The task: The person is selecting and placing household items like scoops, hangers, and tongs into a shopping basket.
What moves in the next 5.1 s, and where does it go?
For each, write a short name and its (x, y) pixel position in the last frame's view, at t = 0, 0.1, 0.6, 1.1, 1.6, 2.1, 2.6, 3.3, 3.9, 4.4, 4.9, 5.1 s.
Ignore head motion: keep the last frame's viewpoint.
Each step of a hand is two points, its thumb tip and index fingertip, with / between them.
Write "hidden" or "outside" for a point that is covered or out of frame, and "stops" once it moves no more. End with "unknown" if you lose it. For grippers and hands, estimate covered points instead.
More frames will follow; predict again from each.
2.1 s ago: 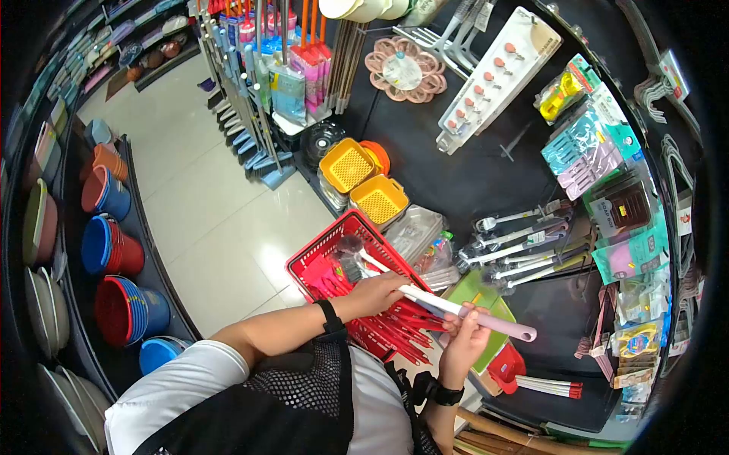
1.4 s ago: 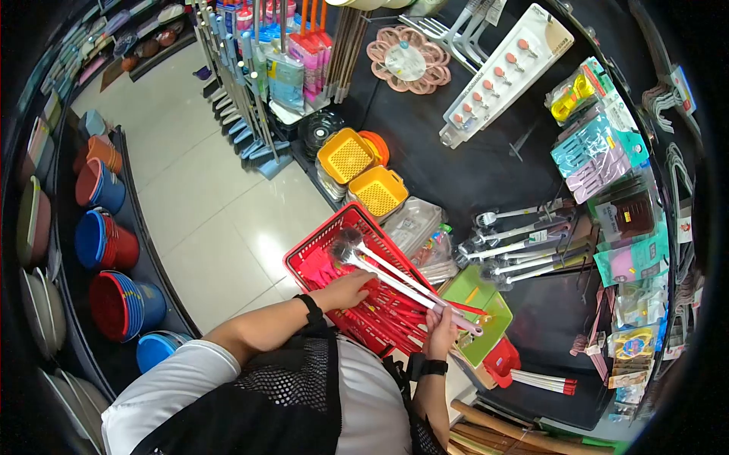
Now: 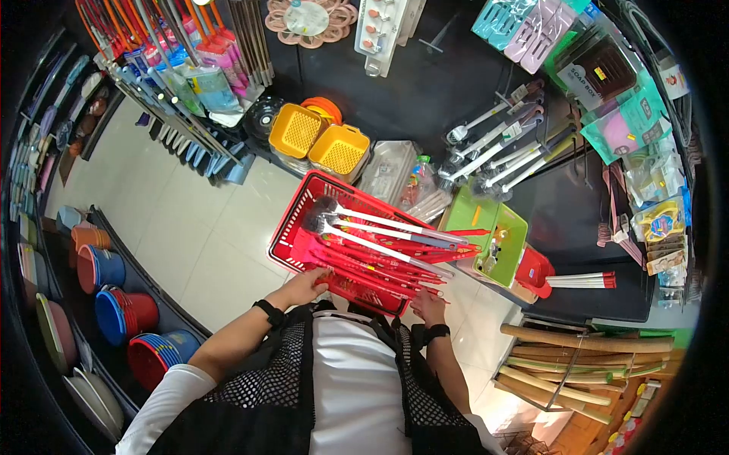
red long-handled brush: hidden hidden hidden hidden hidden (378, 254) (391, 209) (415, 131) (410, 126) (413, 101) (429, 86) (427, 76)
left hand: (328, 285)/(331, 269) (327, 288)/(328, 272) (318, 297)/(318, 281) (328, 314)/(324, 298) (323, 302)/(323, 286) (302, 259)/(310, 239) (351, 227)/(362, 210) (400, 151)/(397, 147) (391, 143)/(390, 139) (360, 148)/(366, 140) (285, 202)/(289, 200) (285, 210)/(290, 208)
right hand: (421, 284)/(416, 291) (422, 286)/(416, 294) (422, 285)/(418, 291) (410, 275)/(401, 277) (412, 271)/(402, 276) (380, 250)/(382, 268) (376, 176)/(390, 193) (430, 100)/(438, 101) (405, 88)/(413, 92) (421, 64)/(427, 77) (437, 50)/(446, 56) (443, 50)/(451, 57)

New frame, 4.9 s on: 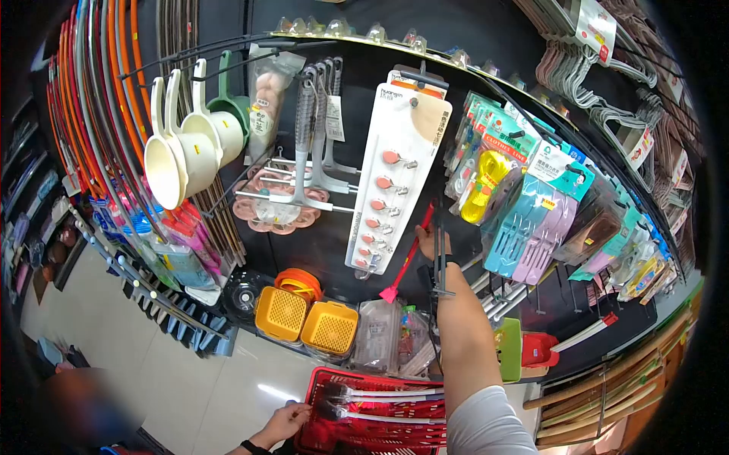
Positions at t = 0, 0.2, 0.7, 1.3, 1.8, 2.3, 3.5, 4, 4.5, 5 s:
red long-handled brush: hidden hidden hidden hidden hidden hidden (417, 326) (404, 322) (404, 322) (410, 312)
left hand: (307, 409)/(309, 404) (309, 415)/(311, 410) (333, 428)/(332, 420) (338, 446)/(334, 437) (342, 446)/(339, 435) (378, 446)/(376, 436) (394, 355)/(392, 351) (381, 346)/(380, 342) stops
right hand: (416, 224)/(424, 225) (425, 227)/(431, 228) (412, 409)/(410, 411) (404, 431)/(404, 443) (394, 447)/(398, 446) (401, 442)/(402, 440) (424, 331)/(424, 329) (400, 318)/(406, 319) (397, 320)/(406, 322) (399, 311)/(410, 315)

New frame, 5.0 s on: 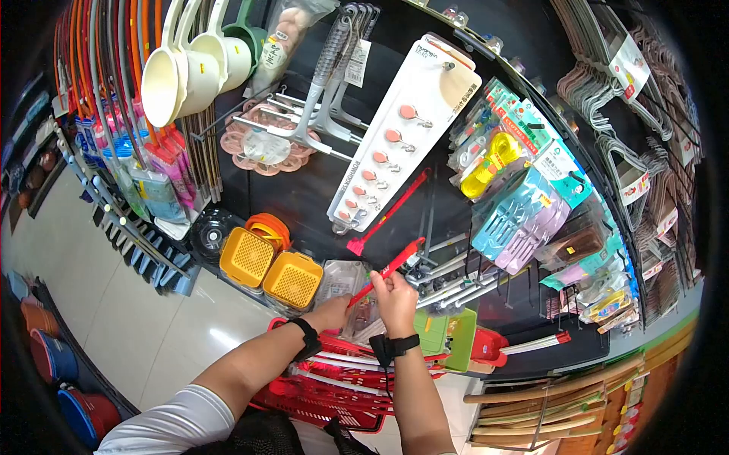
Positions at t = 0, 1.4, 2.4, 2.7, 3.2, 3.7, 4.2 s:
red long-handled brush: (379, 279) (385, 222) stops
left hand: (350, 308)/(349, 301) (281, 380)/(281, 371) (286, 409)/(285, 399) (287, 407)/(286, 397) (285, 411)/(285, 403) (282, 411)/(280, 405) (296, 406)/(296, 395)
right hand: (374, 274)/(383, 280) (368, 337)/(365, 342) (363, 403)/(358, 408) (367, 409)/(361, 413) (369, 403)/(362, 409) (360, 394)/(357, 395) (367, 407)/(367, 404)

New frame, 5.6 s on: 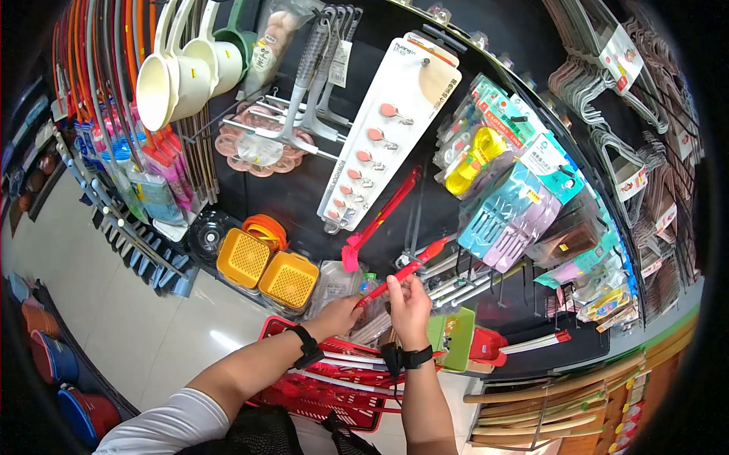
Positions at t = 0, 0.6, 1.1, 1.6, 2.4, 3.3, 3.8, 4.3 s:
red long-handled brush: (391, 282) (367, 285) (370, 274) (374, 239) (380, 233) stops
red long-handled brush: hidden hidden hidden hidden hidden hidden (362, 397) (405, 354)
left hand: (362, 309)/(361, 303) (345, 302)/(346, 294) (345, 300)/(345, 291) (324, 325)/(325, 312) (282, 377)/(282, 368) (282, 400)/(281, 391) (298, 400)/(298, 382) (362, 374)/(365, 354)
right hand: (392, 280)/(397, 280) (369, 279)/(375, 281) (367, 269)/(374, 272) (381, 223)/(389, 231) (358, 372)/(357, 378) (355, 387)/(351, 390) (375, 395)/(373, 395) (402, 367)/(405, 363)

